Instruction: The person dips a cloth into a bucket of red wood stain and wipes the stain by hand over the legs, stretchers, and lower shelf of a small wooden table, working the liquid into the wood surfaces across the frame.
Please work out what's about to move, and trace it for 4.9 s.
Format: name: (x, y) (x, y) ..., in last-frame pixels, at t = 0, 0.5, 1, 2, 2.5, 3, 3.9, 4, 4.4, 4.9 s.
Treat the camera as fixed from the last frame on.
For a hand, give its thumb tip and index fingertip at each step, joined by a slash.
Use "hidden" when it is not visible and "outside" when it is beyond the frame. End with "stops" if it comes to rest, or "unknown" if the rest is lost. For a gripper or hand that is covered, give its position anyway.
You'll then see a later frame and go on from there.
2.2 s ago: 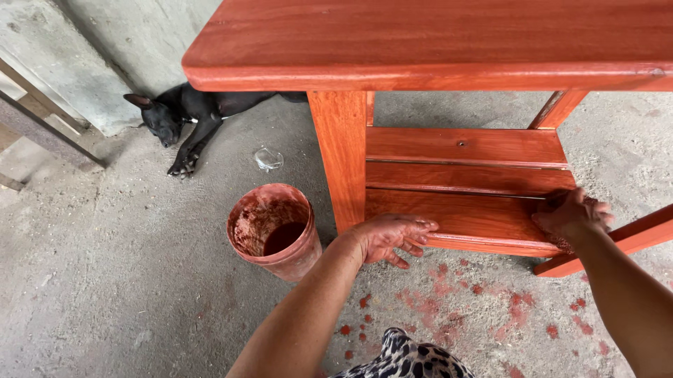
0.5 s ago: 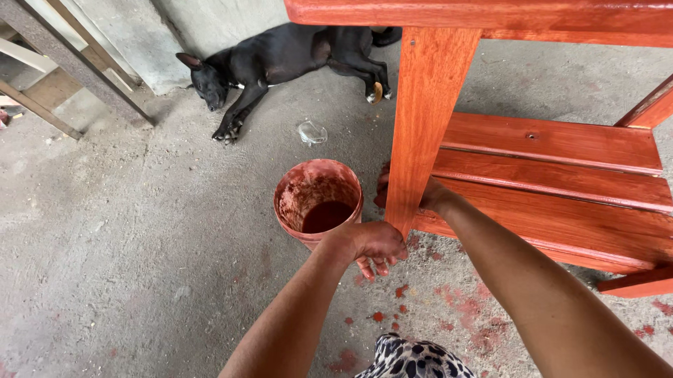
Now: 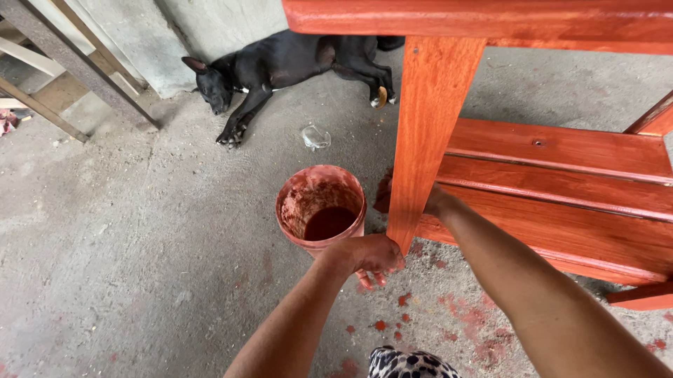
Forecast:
red-stained cloth: (384, 193) (445, 161) (569, 171) (625, 225) (438, 208) (376, 198) (649, 223) (647, 220) (645, 214) outside
left hand: (400, 267)/(400, 267) (402, 266)/(409, 264) (456, 262)/(451, 265) (446, 274)/(446, 273) (405, 271)/(413, 272) (402, 273)/(407, 273) (435, 264)/(432, 265) (435, 263)/(433, 265) (443, 262)/(443, 263) (434, 265)/(434, 266)
right hand: (391, 177)/(385, 176) (417, 171)/(422, 153) (579, 193)/(588, 184) (614, 238)/(651, 223) (461, 198)/(452, 196) (392, 172)/(381, 176) (649, 226)/outside (651, 230)/outside (607, 245)/(618, 213) outside

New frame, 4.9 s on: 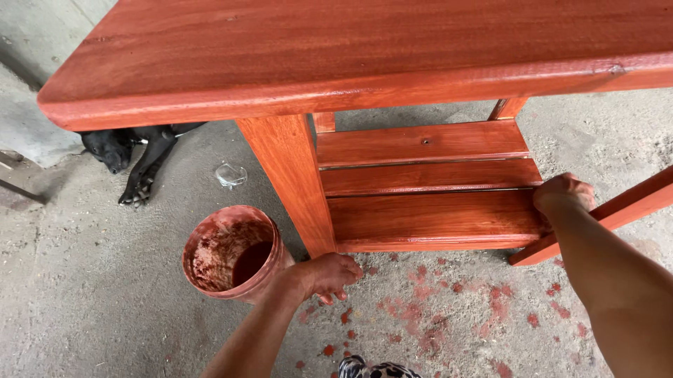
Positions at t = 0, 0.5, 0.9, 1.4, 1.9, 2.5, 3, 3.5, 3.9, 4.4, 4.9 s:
red-stained cloth: (547, 210) (535, 189) (346, 192) (285, 182) (477, 167) (528, 122) (436, 128) (285, 186) (396, 174) outside outside
left hand: (358, 278)/(361, 278) (358, 274)/(360, 272) (346, 282)/(350, 281) (323, 285)/(330, 285) (363, 271)/(367, 271) (373, 277)/(375, 274) (358, 288)/(360, 282) (328, 288)/(334, 281) (380, 258)/(384, 255) (426, 257)/(430, 252) (399, 259)/(405, 250)
right hand: (546, 187)/(568, 183) (527, 180)/(533, 174) (347, 206)/(349, 196) (310, 195)/(305, 182) (496, 156)/(500, 164) (528, 111)/(527, 113) (439, 114)/(440, 119) (318, 154)/(304, 153) (412, 168)/(393, 159) (668, 168)/outside outside

